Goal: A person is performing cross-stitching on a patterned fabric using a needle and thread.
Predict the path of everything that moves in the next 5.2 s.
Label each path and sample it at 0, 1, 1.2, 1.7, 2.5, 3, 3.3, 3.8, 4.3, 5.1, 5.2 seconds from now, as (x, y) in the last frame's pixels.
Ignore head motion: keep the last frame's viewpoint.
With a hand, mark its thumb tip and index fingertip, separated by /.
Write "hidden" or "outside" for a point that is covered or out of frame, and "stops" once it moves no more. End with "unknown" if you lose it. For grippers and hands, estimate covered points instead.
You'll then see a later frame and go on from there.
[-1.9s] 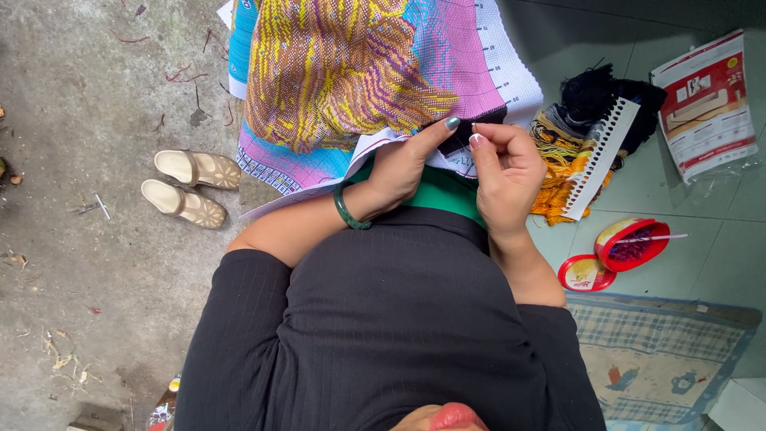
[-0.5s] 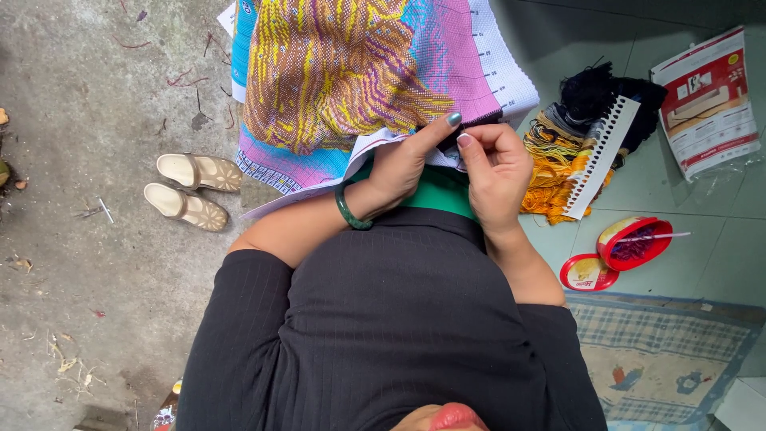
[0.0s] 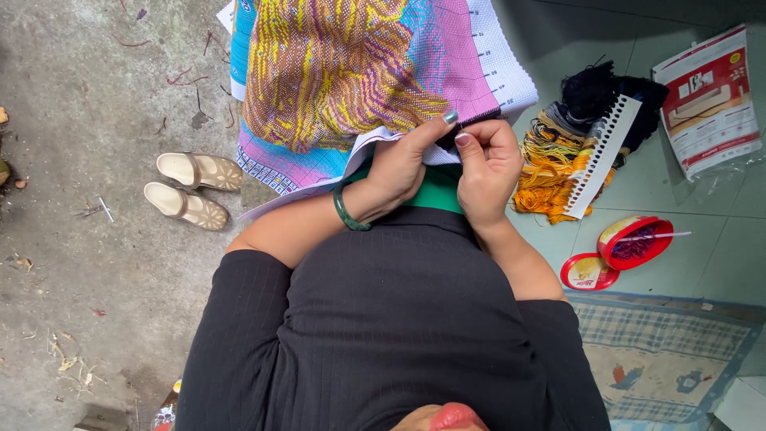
sewing needle with dark thread: (460, 128) (556, 121) (557, 121) (493, 136) (462, 134) (458, 130) (457, 129) (461, 120) (539, 133) (463, 134) (462, 135)
left hand: (456, 126)/(443, 111) (471, 115)/(442, 108) (459, 112)/(434, 102) (468, 125)/(455, 129) (476, 124)/(456, 114) (473, 119)/(448, 113) (464, 128)/(449, 115) (438, 121)/(455, 127) (477, 112)/(450, 103) (481, 123)/(455, 122) (482, 122)/(455, 121)
right hand: (458, 130)/(458, 137) (582, 124)/(562, 121) (584, 123)/(565, 123) (500, 139)/(496, 136) (463, 141)/(465, 133) (457, 135)/(459, 134) (457, 132)/(456, 135) (464, 114)/(461, 112) (565, 136)/(542, 135) (458, 145)/(465, 136) (459, 144)/(466, 135)

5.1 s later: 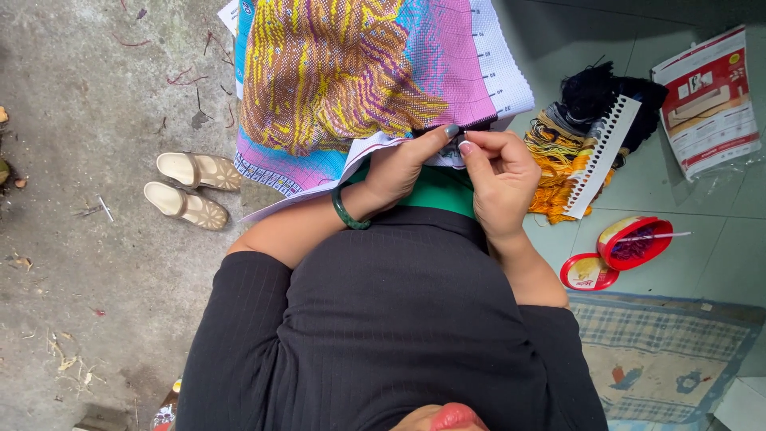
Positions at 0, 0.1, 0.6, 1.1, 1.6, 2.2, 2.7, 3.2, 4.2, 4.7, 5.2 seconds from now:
sewing needle with dark thread: (462, 135) (461, 136) (461, 134) (459, 132) (458, 131) (522, 130) (549, 125) (490, 145) (464, 137) stops
left hand: (480, 124)/(454, 123) (481, 123)/(454, 122) (479, 122)/(456, 119) (468, 123)/(449, 117) (477, 121)/(455, 119) (445, 127)/(454, 114) (471, 127)/(450, 113) (445, 132)/(457, 141) (447, 132)/(465, 141) (486, 122)/(458, 121) (488, 120)/(456, 123)
right hand: (457, 146)/(465, 137) (458, 145)/(465, 136) (462, 143)/(465, 134) (457, 137)/(458, 137) (456, 134)/(455, 138) (552, 126)/(537, 125) (571, 125)/(556, 125) (498, 149)/(492, 150) (467, 146)/(468, 136) (456, 146)/(458, 142) (460, 136)/(467, 137)

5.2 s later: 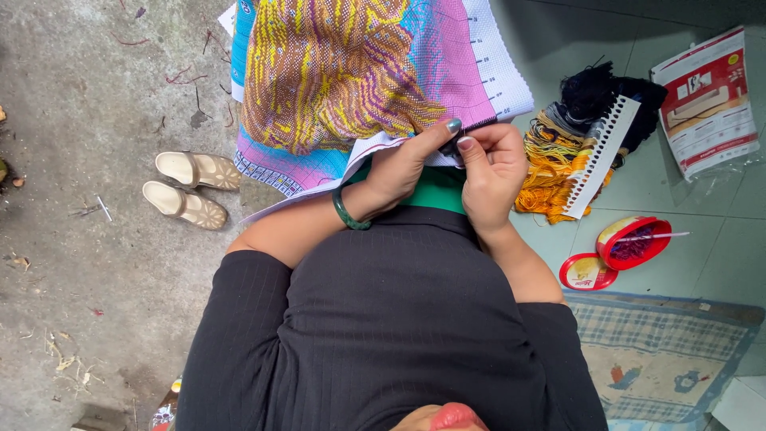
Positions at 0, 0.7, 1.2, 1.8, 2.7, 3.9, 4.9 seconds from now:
sewing needle with dark thread: (461, 132) (552, 119) (504, 133) (485, 154) (474, 149) (463, 135) (461, 132)
left hand: (489, 118)/(457, 121) (448, 125)/(454, 140) (479, 131)/(473, 137) (478, 117)/(463, 113) (480, 123)/(465, 122) (446, 127)/(458, 122) (485, 119)/(449, 123)
right hand: (460, 134)/(467, 135) (578, 118)/(559, 118) (519, 138)/(503, 135) (488, 152)/(486, 151) (477, 148)/(470, 149) (461, 140)/(468, 131) (460, 132)/(462, 141)

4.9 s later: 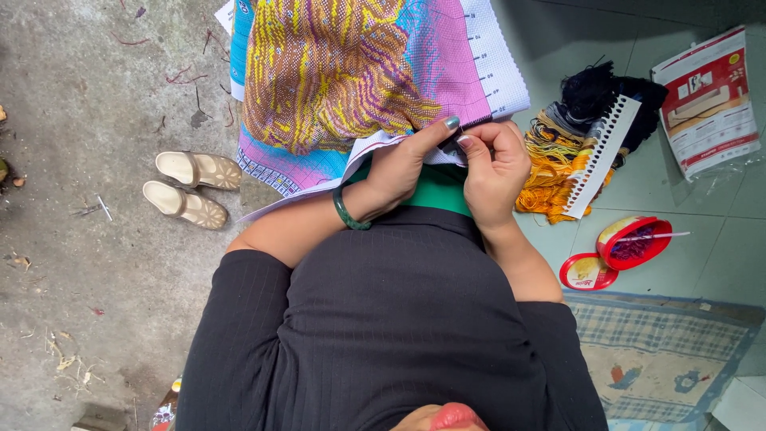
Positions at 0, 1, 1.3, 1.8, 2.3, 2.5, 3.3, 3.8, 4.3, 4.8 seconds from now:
sewing needle with dark thread: (461, 131) (480, 125) (473, 116) (531, 116) (547, 99) (536, 103) (458, 163) (460, 150) (467, 139) (467, 138)
left hand: (485, 117)/(449, 122) (448, 126)/(462, 129) (448, 125)/(463, 123) (450, 125)/(462, 135) (446, 121)/(463, 131) (446, 122)/(463, 117) (469, 119)/(453, 111) (485, 123)/(463, 132) (451, 131)/(464, 139) (455, 131)/(468, 138)
right hand: (460, 131)/(462, 139) (486, 110)/(478, 118) (462, 114)/(476, 111) (557, 115)/(542, 115) (562, 104)/(547, 89) (551, 108)/(541, 107) (461, 164)/(462, 162) (460, 152)/(464, 143) (468, 145)/(473, 134) (466, 142)/(472, 134)

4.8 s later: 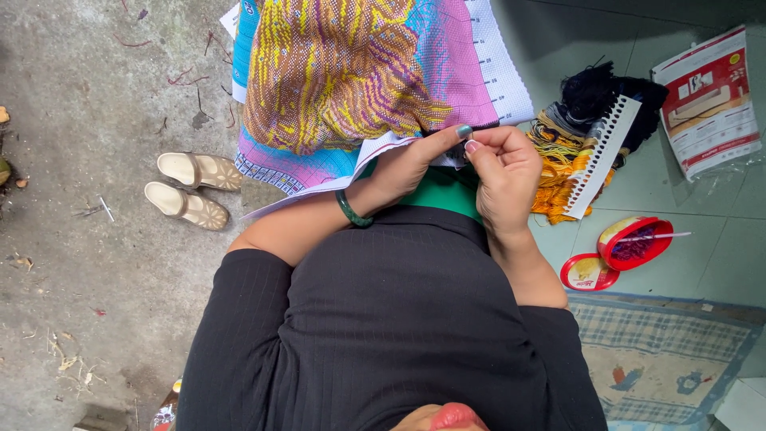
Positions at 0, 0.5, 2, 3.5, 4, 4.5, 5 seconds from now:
sewing needle with dark thread: (468, 138) (463, 133) (484, 140) (471, 136) (471, 135) stops
left hand: (456, 131)/(468, 137) (481, 117)/(452, 120) (452, 125)/(459, 126) (487, 133)/(475, 125) (455, 124)/(471, 131) (490, 122)/(459, 121) (478, 128)/(459, 108)
right hand: (467, 142)/(473, 133) (460, 136)/(462, 135) (491, 139)/(487, 137) (473, 143)/(475, 134) (470, 144)/(472, 135) (464, 143)/(465, 135) (466, 136)/(466, 132)

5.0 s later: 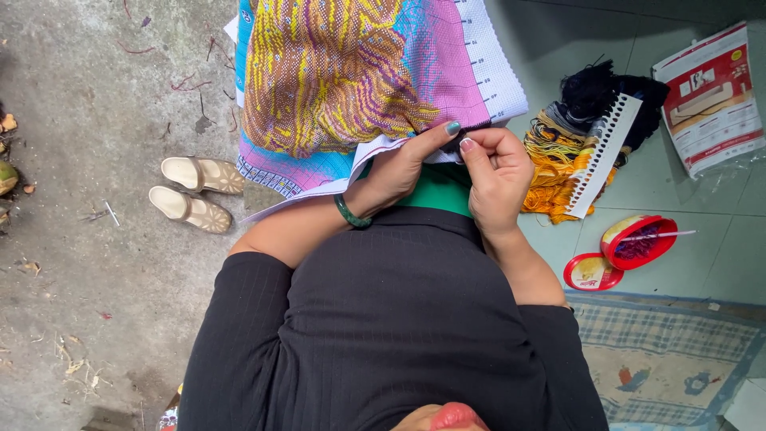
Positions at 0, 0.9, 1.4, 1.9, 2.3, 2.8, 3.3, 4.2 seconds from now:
sewing needle with dark thread: (463, 134) (463, 136) (463, 137) (463, 136) (470, 132) (480, 127) (515, 121) (488, 154)
left hand: (475, 130)/(456, 111) (470, 133)/(456, 116) (461, 139)/(453, 116) (459, 139)/(453, 113) (470, 137)/(454, 119) (446, 132)/(460, 137) (445, 131)/(462, 134) (484, 130)/(470, 135)
right hand: (463, 138)/(463, 134) (463, 136)/(464, 143) (462, 135)/(463, 144) (462, 135)/(462, 144) (465, 126)/(491, 129) (475, 117)/(473, 129) (532, 117)/(518, 120) (493, 150)/(496, 154)

